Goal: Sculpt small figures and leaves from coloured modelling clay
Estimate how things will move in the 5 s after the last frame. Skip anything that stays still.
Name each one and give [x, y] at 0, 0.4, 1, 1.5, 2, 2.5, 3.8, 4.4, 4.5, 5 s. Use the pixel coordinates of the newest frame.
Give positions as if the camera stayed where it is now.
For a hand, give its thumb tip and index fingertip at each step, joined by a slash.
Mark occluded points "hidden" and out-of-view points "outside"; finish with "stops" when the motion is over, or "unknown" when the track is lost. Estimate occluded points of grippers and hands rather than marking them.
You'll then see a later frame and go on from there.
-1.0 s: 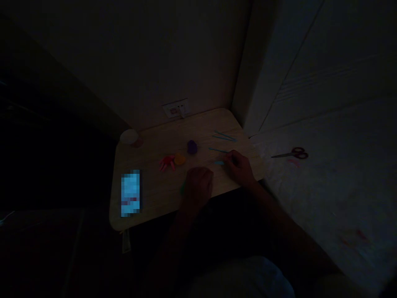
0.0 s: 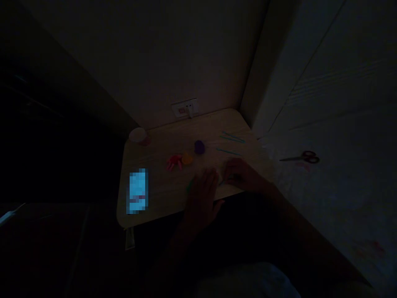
green clay leaf: [190, 186] [190, 186] [190, 186] [190, 186] [190, 186] [190, 186] hidden [189, 181] [184, 180] [183, 181]
left hand: [222, 199]/[219, 175] [222, 201]/[219, 175] [219, 200]/[218, 173] [219, 201]/[220, 176] [219, 200]/[221, 175] [218, 200]/[219, 175] [219, 206]/[220, 179] [189, 185]/[187, 179] [185, 184]/[184, 178] [202, 198]/[212, 175]
right hand: [223, 182]/[225, 181] [219, 179]/[220, 179] [221, 179]/[225, 181] [222, 178]/[225, 179] [219, 177]/[222, 177] [218, 177]/[221, 178] [219, 182]/[222, 183] [227, 174]/[231, 173] [227, 173]/[231, 173] [219, 193]/[221, 195]

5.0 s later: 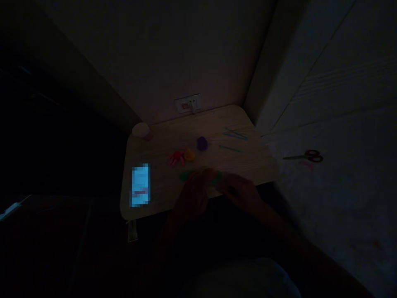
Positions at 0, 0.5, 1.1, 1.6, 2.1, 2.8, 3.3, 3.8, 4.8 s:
light blue sculpting tool: [223, 176] [219, 183] [220, 185] [215, 183] stops
left hand: [204, 193]/[215, 171] [203, 193]/[214, 175] [203, 195]/[209, 183] [205, 195]/[210, 187] [206, 194]/[211, 178] stops
right hand: [221, 189]/[224, 192] [219, 186]/[220, 191] [222, 185]/[220, 186] [220, 181]/[220, 180] [221, 179]/[223, 178] [222, 178]/[224, 178] [217, 182]/[220, 181] [220, 187]/[219, 186] [221, 186]/[222, 184]

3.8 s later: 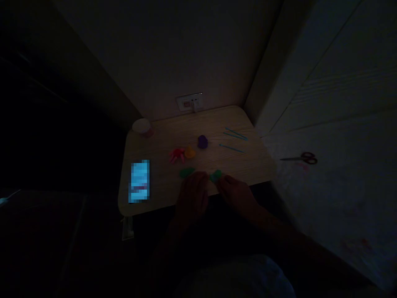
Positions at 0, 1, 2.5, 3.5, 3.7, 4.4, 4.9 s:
light blue sculpting tool: [215, 180] [216, 179] [219, 173] [219, 165] [219, 165] [225, 162] [223, 166]
left hand: [205, 191]/[210, 176] [204, 191]/[209, 176] [207, 196]/[219, 179] [220, 190]/[220, 171] stops
right hand: [219, 185]/[217, 184] [220, 184]/[220, 183] [223, 176]/[224, 175] [223, 160]/[219, 163] [223, 162]/[217, 166] [229, 162]/[225, 164] [225, 166]/[222, 171]

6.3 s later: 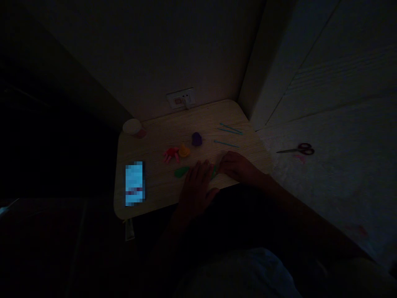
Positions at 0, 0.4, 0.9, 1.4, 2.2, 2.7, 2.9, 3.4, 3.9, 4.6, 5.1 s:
light blue sculpting tool: [220, 166] [224, 169] [223, 167] [224, 165] [228, 160] [218, 164] [214, 168] [217, 163] stops
left hand: [217, 188]/[214, 166] [215, 191]/[215, 169] [218, 193]/[217, 169] [222, 191]/[219, 166] [214, 192]/[215, 170] [212, 190]/[206, 168] [206, 184]/[203, 169] [209, 171]/[209, 172] [208, 167]/[206, 170] [205, 165]/[203, 168] [209, 168]/[206, 170]
right hand: [221, 171]/[219, 173] [228, 168]/[225, 170] [229, 166]/[226, 168] [231, 163]/[227, 165] [233, 162]/[230, 161] [217, 169]/[213, 161] [213, 171]/[209, 166] [213, 171]/[216, 169] [209, 168]/[217, 171] stops

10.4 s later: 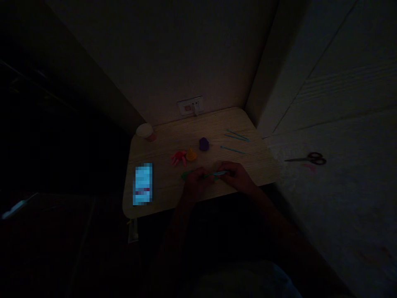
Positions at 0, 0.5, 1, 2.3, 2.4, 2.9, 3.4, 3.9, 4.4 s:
light blue sculpting tool: [221, 173] [223, 170] [221, 169] [222, 160] [224, 157] [223, 163] [224, 164] [225, 163] [222, 165]
green clay leaf: [212, 176] [214, 175] [214, 171] [219, 168] stops
left hand: [215, 176]/[211, 179] [212, 172]/[211, 172] [209, 179]/[211, 170] [218, 183]/[223, 174] [221, 187]/[227, 173] stops
right hand: [216, 175]/[217, 177] [217, 173]/[219, 176] [223, 170]/[220, 171] [224, 158]/[223, 160] [224, 159]/[223, 162] [224, 164]/[221, 169] [225, 163]/[224, 168] [229, 164]/[227, 169] [226, 162]/[222, 164]

